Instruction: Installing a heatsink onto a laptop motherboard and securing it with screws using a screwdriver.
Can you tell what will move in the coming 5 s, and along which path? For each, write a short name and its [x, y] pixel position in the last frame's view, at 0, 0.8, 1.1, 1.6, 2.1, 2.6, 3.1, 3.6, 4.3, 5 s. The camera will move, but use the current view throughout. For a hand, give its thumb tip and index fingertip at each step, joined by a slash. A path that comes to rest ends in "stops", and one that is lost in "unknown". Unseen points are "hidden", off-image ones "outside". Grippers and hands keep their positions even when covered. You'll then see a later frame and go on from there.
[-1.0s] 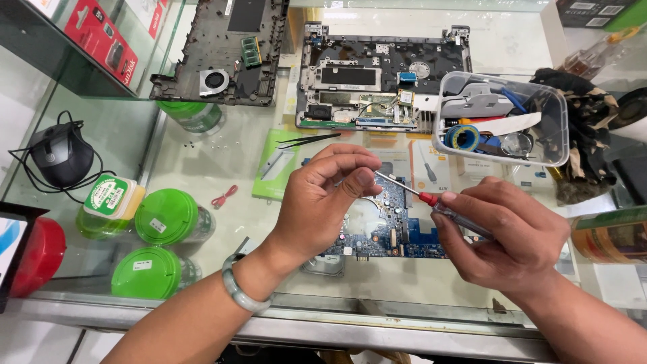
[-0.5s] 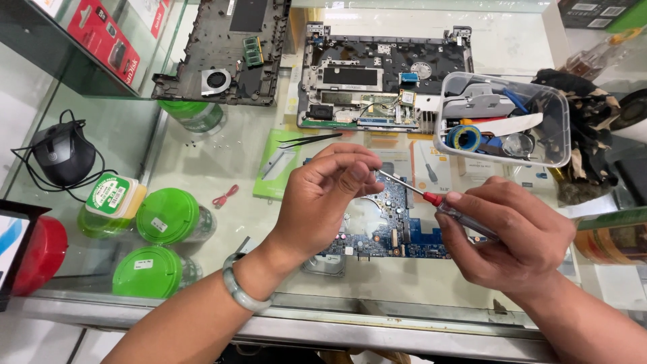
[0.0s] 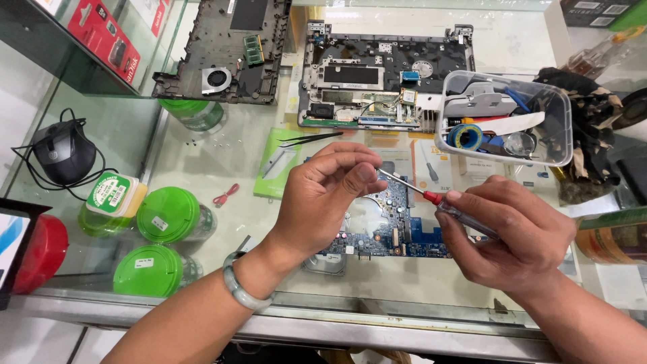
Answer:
screwdriver with clear handle and red collar: [446, 206] [449, 199] [434, 194] [371, 187] [360, 200] [358, 198] [358, 198] [355, 201] [345, 201] [323, 220]
left hand: [368, 171]/[379, 165] [310, 121]/[331, 136] [308, 116]/[297, 142] [322, 189]/[332, 180] [332, 220]/[341, 210] [344, 223]/[351, 218] [340, 224]/[348, 220] [340, 223]/[343, 219] [338, 228]/[341, 222] [337, 234]/[341, 228]
right hand: [443, 207]/[455, 194] [457, 218]/[491, 196] [419, 201]/[430, 185] [375, 175]/[366, 177] [352, 198]/[349, 197] [347, 198]/[343, 196] [346, 198]/[344, 197] [339, 208]/[346, 201] [329, 211]/[334, 170] [324, 215]/[308, 193]

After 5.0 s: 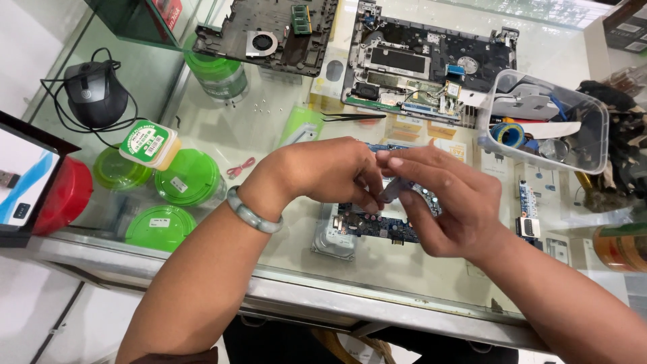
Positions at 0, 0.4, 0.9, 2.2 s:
left hand: [376, 213]/[380, 208] [383, 216]/[385, 201] [393, 221]/[382, 187] [383, 212]/[391, 190]
right hand: [392, 186]/[383, 162] [397, 195]/[382, 172] [389, 195]/[393, 160] [384, 199]/[407, 176]

